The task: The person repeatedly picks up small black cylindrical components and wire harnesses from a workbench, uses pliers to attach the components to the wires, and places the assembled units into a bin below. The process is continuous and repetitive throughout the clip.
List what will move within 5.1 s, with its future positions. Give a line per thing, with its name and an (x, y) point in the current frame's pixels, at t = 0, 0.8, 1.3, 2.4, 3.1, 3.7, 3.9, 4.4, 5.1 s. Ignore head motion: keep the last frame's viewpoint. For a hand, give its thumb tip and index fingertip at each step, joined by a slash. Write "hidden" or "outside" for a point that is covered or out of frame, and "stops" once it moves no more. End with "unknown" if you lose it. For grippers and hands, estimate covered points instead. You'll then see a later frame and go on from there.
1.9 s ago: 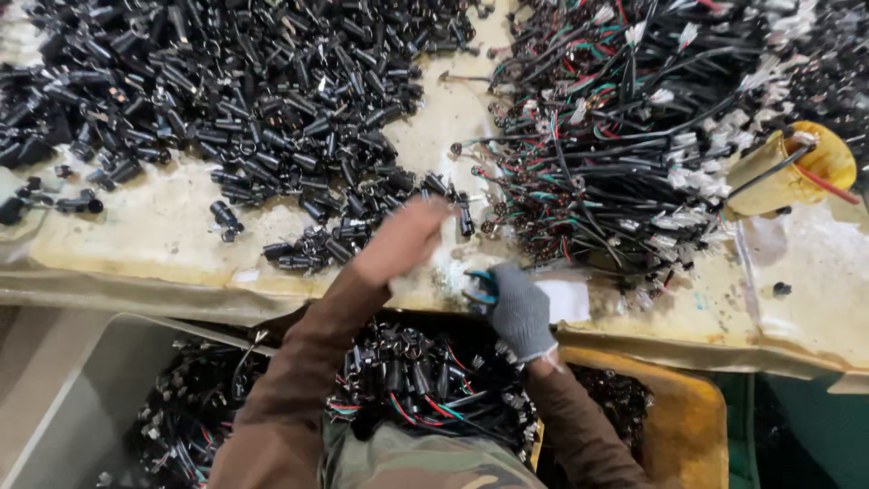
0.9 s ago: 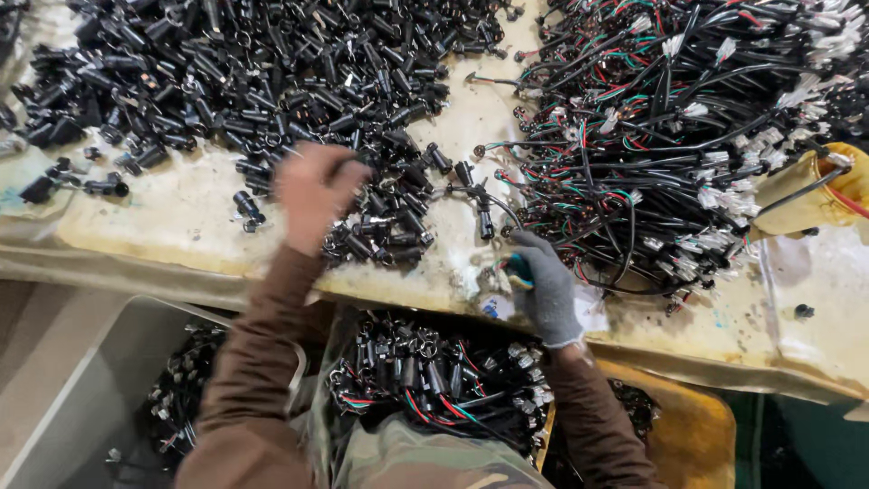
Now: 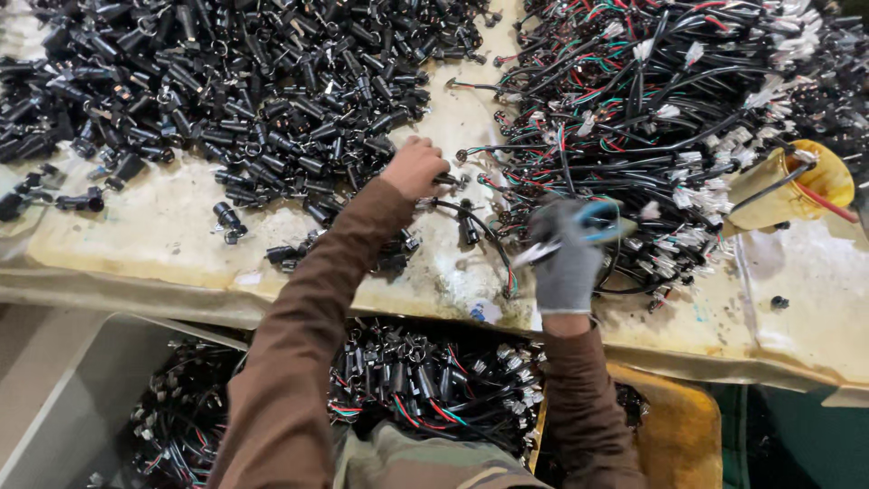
blue-handled pliers: (584, 228) (465, 294) (458, 300) (569, 366) (573, 299) (576, 259) (421, 260) (588, 311) (460, 286)
black cylindrical component: (445, 178) (411, 301) (419, 291) (466, 412) (367, 304) hidden hidden hidden hidden
black cylindrical component: hidden (384, 268) (384, 268) (384, 268) (384, 268) (384, 268) (384, 268) (391, 275) (417, 288)
black wire harness: hidden hidden hidden (471, 322) (454, 261) hidden hidden hidden hidden
black wire harness: hidden hidden hidden hidden hidden hidden hidden (534, 172) (479, 226)
left hand: (443, 190)/(444, 174) (388, 295)/(418, 293) (433, 301)/(436, 290) (489, 430)/(494, 401) (363, 292)/(387, 262) (411, 448)/(446, 427) (420, 449)/(452, 413) (396, 286)/(390, 265) (412, 288)/(429, 285)
right hand: (533, 221)/(531, 220) (471, 309)/(472, 280) (456, 302)/(459, 280) (571, 357)/(543, 376) (613, 241)/(629, 224) (559, 279)/(560, 249) (423, 271)/(422, 241) (533, 270)/(542, 263) (466, 299)/(461, 273)

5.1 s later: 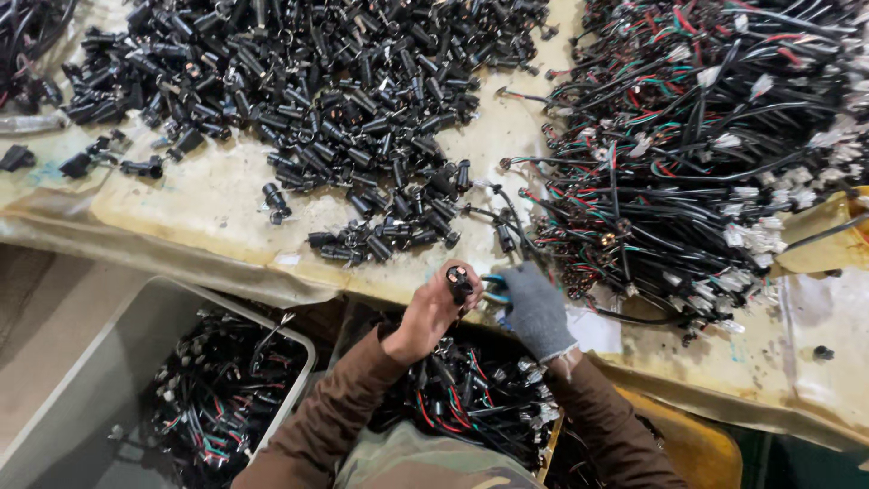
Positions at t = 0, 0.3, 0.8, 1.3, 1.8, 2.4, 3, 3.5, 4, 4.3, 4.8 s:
blue-handled pliers: (494, 288) (504, 286) (572, 313) (554, 364) (632, 395) (538, 297) (502, 310) (499, 279) (522, 280) (528, 345) (606, 358)
black cylindrical component: (458, 283) (461, 293) (473, 315) (479, 356) hidden hidden hidden hidden hidden hidden hidden
black cylindrical component: (505, 235) (505, 235) (505, 235) (505, 235) (505, 235) (505, 235) (475, 211) (455, 311) (473, 306) (488, 347) (503, 395)
black wire harness: (521, 231) (518, 232) (524, 330) (474, 306) (495, 337) (486, 391) hidden hidden hidden hidden hidden
black wire harness: (518, 229) (518, 229) (518, 229) (518, 229) (518, 229) (518, 229) (559, 247) (530, 263) (499, 279) (478, 290) (490, 323)
left hand: (453, 282)/(468, 282) (461, 276)/(471, 289) (493, 337)/(498, 320) (492, 388)/(494, 362) (532, 435)/(520, 406) (463, 354)/(479, 342) (485, 234)/(479, 206) (449, 329)/(463, 315) (496, 330)/(498, 316) (493, 374)/(492, 349) (517, 430)/(508, 398)
right hand: (499, 301)/(498, 275) (501, 296)/(511, 283) (516, 308)/(521, 286) (543, 340)/(544, 343) (623, 404)/(591, 408) (549, 297)/(541, 283) (509, 318)/(512, 292) (512, 291)/(504, 269) (508, 291)/(517, 280) (496, 352)/(498, 329) (644, 369)/(585, 380)

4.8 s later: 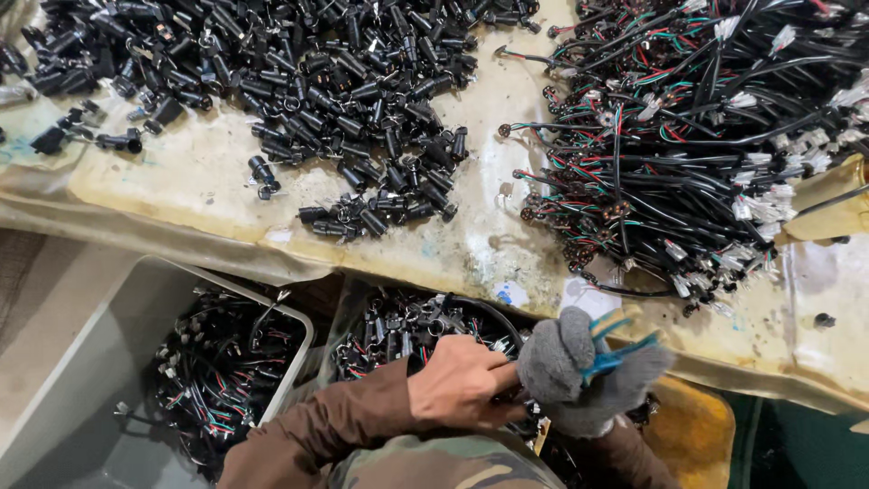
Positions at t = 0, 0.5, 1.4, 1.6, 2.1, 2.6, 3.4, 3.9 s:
blue-handled pliers: (614, 346) (660, 251) (492, 259) (494, 257) (685, 253) (619, 317) (641, 371) (611, 252)
black cylindrical component: (459, 141) (459, 141) (456, 160) (456, 163) (443, 262) (468, 305) (518, 396) (405, 255)
black wire harness: hidden hidden hidden hidden (627, 155) (527, 318) (562, 299) (477, 228)
left hand: (517, 414)/(509, 382) (490, 388)/(495, 362) (475, 173)/(469, 158) (471, 180)/(458, 159) (430, 239)/(452, 256) (484, 320)/(492, 294) (527, 418)/(522, 390) (415, 258)/(430, 227)
right hand: (655, 359)/(590, 368) (580, 245)/(591, 243) (503, 273)/(505, 249) (496, 273)/(505, 253) (607, 239)/(624, 238) (529, 320)/(541, 300) (654, 392)/(599, 384) (590, 233)/(615, 236)

